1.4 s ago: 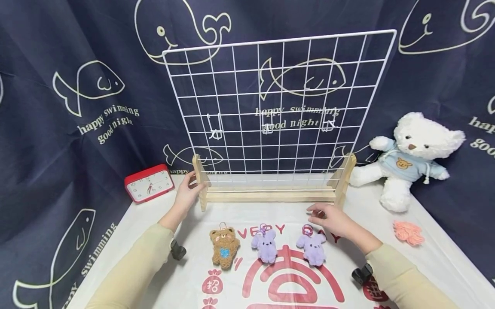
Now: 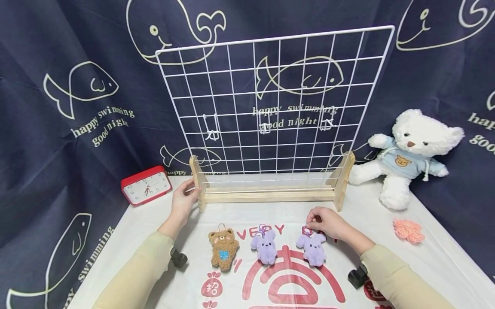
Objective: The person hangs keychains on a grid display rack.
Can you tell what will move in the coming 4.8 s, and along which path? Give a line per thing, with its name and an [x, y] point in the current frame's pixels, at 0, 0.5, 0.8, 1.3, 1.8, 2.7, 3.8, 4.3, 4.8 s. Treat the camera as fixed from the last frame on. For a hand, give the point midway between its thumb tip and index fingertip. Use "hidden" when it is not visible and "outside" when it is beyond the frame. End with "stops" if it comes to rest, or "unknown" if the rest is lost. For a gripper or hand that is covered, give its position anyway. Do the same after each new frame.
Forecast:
purple plush keychain: [313, 249] [313, 249] [313, 249] [313, 249] [311, 236] [322, 211] [329, 195] [332, 181] [332, 167]
right hand: [313, 226] [313, 226] [312, 226] [317, 221] [324, 212] [335, 192] [344, 172] [348, 157] [350, 141]

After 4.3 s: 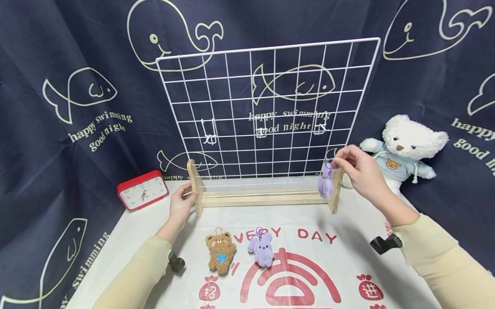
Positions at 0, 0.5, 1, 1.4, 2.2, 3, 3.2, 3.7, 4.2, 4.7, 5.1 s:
purple plush keychain: [326, 183] [325, 169] [324, 161] [321, 154] stops
right hand: [341, 160] [342, 144] [343, 134] [340, 128] [337, 126] [334, 125] [335, 125] [344, 129] [343, 143] [324, 161] [296, 177]

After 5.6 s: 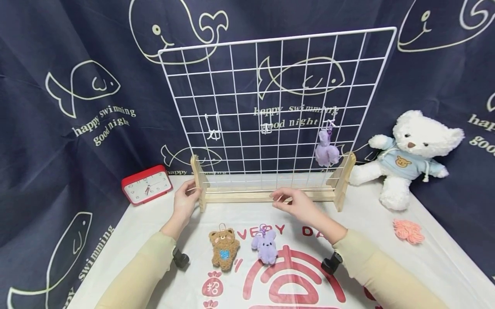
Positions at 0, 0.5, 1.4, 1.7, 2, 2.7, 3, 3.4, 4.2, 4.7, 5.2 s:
purple plush keychain: [265, 247] [265, 247] [265, 247] [265, 247] [266, 247] [268, 244] [268, 235] [268, 219] [268, 208] [266, 200] [267, 191]
right hand: [277, 201] [269, 220] [267, 227] [269, 227] [272, 225] [273, 217] [272, 212] [272, 203] [273, 186] [273, 178] [275, 169]

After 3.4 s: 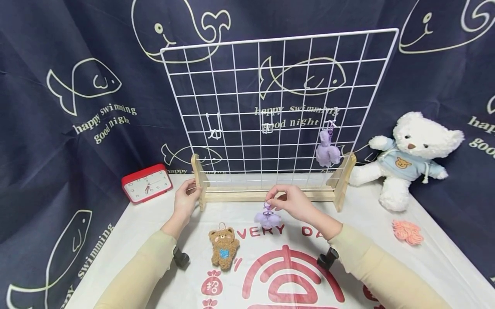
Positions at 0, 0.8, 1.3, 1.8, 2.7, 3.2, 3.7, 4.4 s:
purple plush keychain: [268, 219] [268, 208] [267, 200] [268, 191] [268, 182] [262, 172] [263, 164] [266, 156]
right hand: [272, 202] [274, 186] [274, 178] [275, 169] [278, 158] [272, 147] [274, 136] [275, 127]

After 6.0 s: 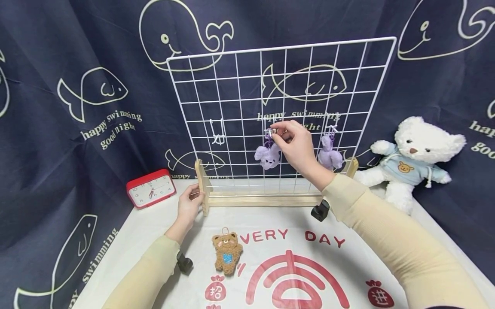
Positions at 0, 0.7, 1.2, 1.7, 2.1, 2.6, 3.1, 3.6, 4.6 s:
right hand: [277, 131] [279, 155] [270, 181] [262, 198] [256, 209] [245, 220] [240, 224] [234, 227] [229, 229]

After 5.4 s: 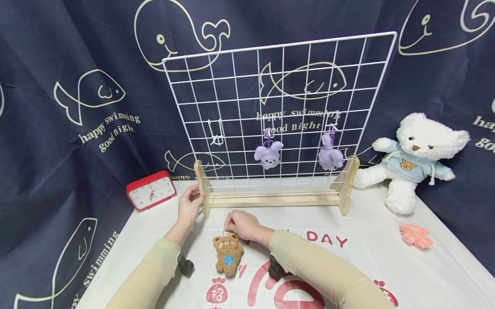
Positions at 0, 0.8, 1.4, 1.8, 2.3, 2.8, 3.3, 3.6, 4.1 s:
brown bear plush keychain: [228, 254] [228, 254] [232, 253] [230, 243] [226, 226] [225, 209] [219, 202] [215, 191] [217, 179]
right hand: [230, 230] [227, 226] [224, 219] [224, 213] [222, 204] [221, 184] [217, 172] [213, 163] [212, 147]

